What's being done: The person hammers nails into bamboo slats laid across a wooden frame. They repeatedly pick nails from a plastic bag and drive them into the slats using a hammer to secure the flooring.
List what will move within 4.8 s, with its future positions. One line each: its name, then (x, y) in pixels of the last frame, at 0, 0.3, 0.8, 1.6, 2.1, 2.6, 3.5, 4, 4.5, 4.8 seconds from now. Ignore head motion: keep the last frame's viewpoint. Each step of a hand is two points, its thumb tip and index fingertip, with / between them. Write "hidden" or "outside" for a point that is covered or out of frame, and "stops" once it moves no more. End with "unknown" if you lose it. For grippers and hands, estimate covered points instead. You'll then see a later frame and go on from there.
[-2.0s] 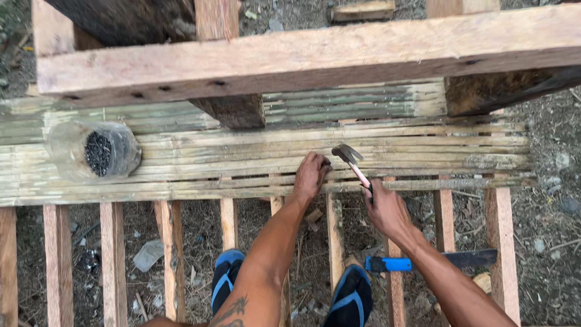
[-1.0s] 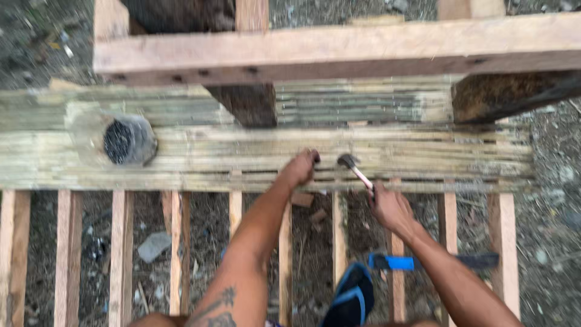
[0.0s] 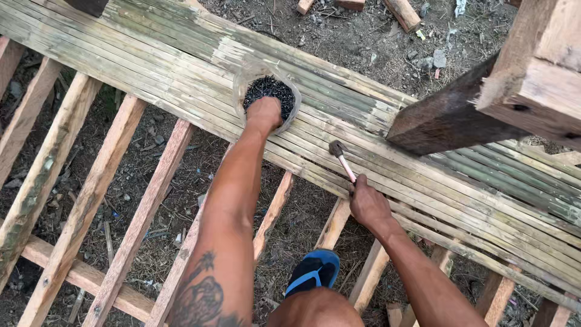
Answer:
claw hammer with pale handle: (346, 166) (349, 170) (349, 185) (312, 189) (355, 186) (359, 180) (315, 171) (317, 177) (317, 162) (339, 168)
long narrow bamboo slat: (345, 194) (345, 194) (345, 194) (336, 212) (343, 201) (342, 205) (341, 205) (345, 200) (344, 203) (350, 201)
left hand: (275, 118)/(274, 113) (281, 113)/(282, 112) (290, 164)/(289, 163) (291, 172)/(290, 166) (329, 195)/(329, 181) (339, 195)/(327, 174) (329, 189)/(327, 182) (333, 192)/(331, 183) (329, 192)/(330, 177) (317, 169)/(319, 172)
right hand: (351, 187)/(360, 186) (352, 191)/(361, 192) (349, 209)/(359, 208) (318, 211)/(322, 206) (368, 216)/(370, 194) (371, 204)/(377, 195) (329, 187)/(340, 189) (320, 180)/(319, 176) (329, 175)/(342, 182) (349, 189)/(356, 195)

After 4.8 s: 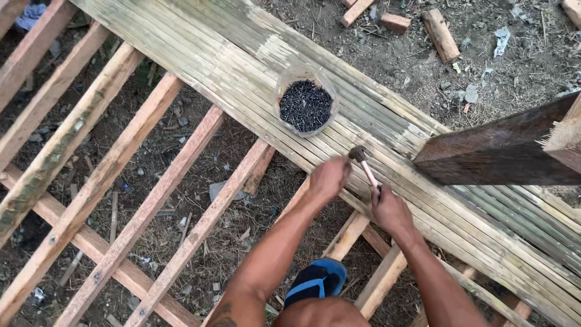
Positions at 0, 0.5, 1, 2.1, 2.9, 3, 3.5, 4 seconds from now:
claw hammer with pale handle: (367, 170) (375, 180) (380, 195) (411, 206) (429, 229) (391, 205) (402, 192) (373, 173)
long narrow bamboo slat: (362, 208) (362, 208) (362, 208) (356, 198) (355, 196) (352, 196) (355, 197) (365, 204)
left hand: (345, 169)/(346, 172) (326, 116)/(323, 112) (314, 123)/(314, 120) (374, 189)/(372, 184) (350, 176)/(361, 171) (355, 178)/(363, 171) (351, 179)/(362, 166) (321, 102)/(323, 93)
right hand: (375, 190)/(379, 197) (376, 198)/(382, 202) (386, 213)/(391, 215) (411, 232)/(412, 240) (415, 231)/(411, 228) (397, 229)/(399, 235) (405, 222)/(405, 225) (374, 195)/(381, 200)

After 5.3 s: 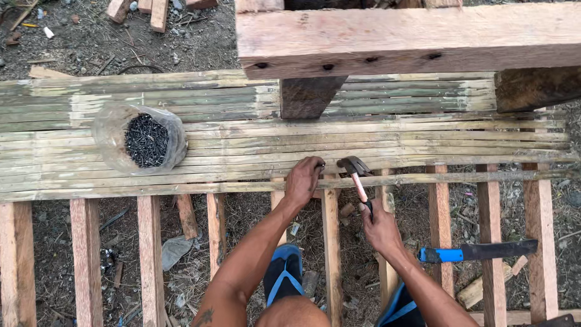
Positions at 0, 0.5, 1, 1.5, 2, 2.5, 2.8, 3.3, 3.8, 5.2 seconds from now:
claw hammer with pale handle: (359, 183) (353, 178) (384, 213) (338, 172) (243, 166) (251, 170) (280, 161) (397, 145) (412, 155) (391, 173)
left hand: (321, 168)/(323, 164) (323, 170)/(324, 162) (274, 165)/(279, 157) (260, 178)/(265, 171) (172, 135)/(162, 126) (178, 148)/(181, 149) (174, 133)/(171, 128) (329, 162)/(337, 158) (360, 155)/(360, 153) (353, 156)/(356, 134)
right hand: (363, 206)/(368, 208) (362, 204)/(362, 209) (369, 215)/(372, 190) (347, 197)/(352, 201) (254, 182)/(266, 186) (264, 188)/(272, 184) (292, 175)/(304, 178) (414, 164)/(421, 163) (427, 178)/(426, 173) (411, 196)/(411, 187)

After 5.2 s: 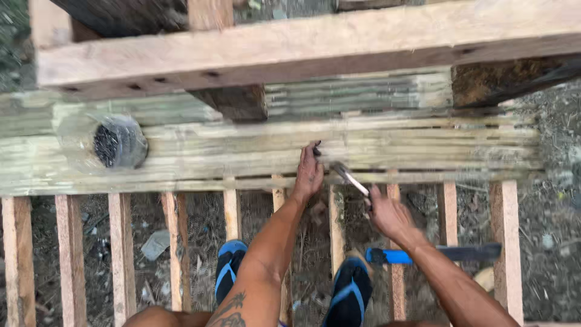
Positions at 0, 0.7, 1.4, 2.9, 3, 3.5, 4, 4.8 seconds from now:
claw hammer with pale handle: (354, 182) (305, 162) (212, 174) (185, 212) (189, 205) (190, 187) (177, 194) (202, 181)
long narrow bamboo slat: (230, 185) (230, 185) (230, 185) (230, 185) (230, 185) (233, 194) (229, 202) (189, 205)
left hand: (316, 166)/(317, 143) (238, 155)/(247, 146) (153, 154)/(153, 151) (188, 206)/(188, 206) (189, 206)/(186, 207) (222, 179)/(220, 182) (232, 183)/(229, 183) (132, 150)/(133, 151)
right hand: (373, 204)/(374, 195) (326, 174)/(335, 168) (226, 191)/(234, 187) (200, 228)/(211, 224) (204, 222)/(213, 217) (206, 202)/(209, 196) (193, 204)/(199, 198) (213, 197)/(223, 191)

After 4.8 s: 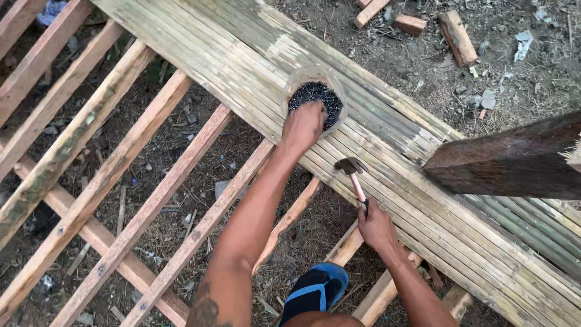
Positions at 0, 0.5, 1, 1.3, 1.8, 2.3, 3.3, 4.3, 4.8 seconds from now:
claw hammer with pale handle: (356, 183) (342, 198) (402, 223) (403, 227) (390, 229) (390, 254) (424, 245) (396, 203) (469, 245)
clear plastic container of nails: (314, 101) (314, 101) (314, 101) (314, 101) (314, 101) (314, 101) (314, 101) (321, 121) (371, 143)
long narrow bamboo slat: (366, 213) (366, 213) (366, 213) (366, 213) (366, 213) (366, 205) (357, 202) (385, 207) (385, 207)
left hand: (322, 116)/(319, 116) (316, 117)/(320, 117) (323, 147)/(326, 138) (372, 206)/(373, 201) (368, 207)/(368, 201) (336, 170)/(327, 180) (327, 165)/(328, 175) (341, 125)/(340, 126) (393, 159)/(387, 154)
right hand: (359, 205)/(366, 205) (351, 213)/(361, 215) (405, 247)/(409, 253) (406, 254)/(410, 257) (397, 255)/(400, 261) (400, 274)/(404, 278) (404, 253)/(398, 256) (398, 224)/(403, 228) (479, 269)/(488, 272)

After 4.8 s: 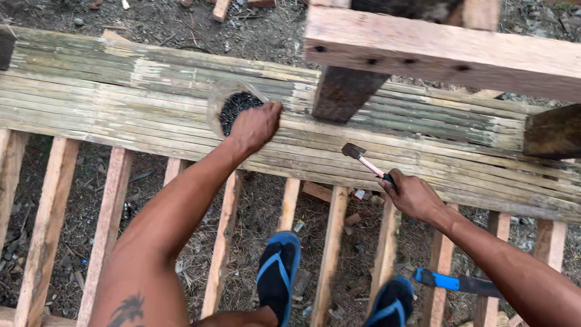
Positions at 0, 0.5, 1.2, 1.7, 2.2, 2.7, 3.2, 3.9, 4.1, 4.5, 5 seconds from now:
claw hammer with pale handle: (369, 165) (365, 189) (350, 168) (365, 190) (352, 158) (355, 161) (406, 188) (407, 197) (417, 200) (406, 198) (423, 188)
clear plastic container of nails: (240, 111) (237, 97) stops
left hand: (278, 118)/(275, 116) (326, 175)/(327, 169) (309, 164)/(308, 156) (312, 170)/(310, 161) (249, 94)/(249, 88) (266, 108)/(257, 105) (343, 139)/(348, 142) (381, 179)/(379, 176) (381, 178)/(376, 178) (368, 180)/(376, 169) (377, 178)/(379, 164)
right hand: (382, 182)/(392, 181) (375, 209)/(380, 205) (366, 190)/(374, 184) (366, 182)/(373, 181) (365, 175)/(374, 175) (366, 178)/(374, 179) (412, 210)/(415, 215) (414, 221)/(418, 225) (424, 218)/(423, 213) (411, 218)/(413, 223) (424, 216)/(427, 212)

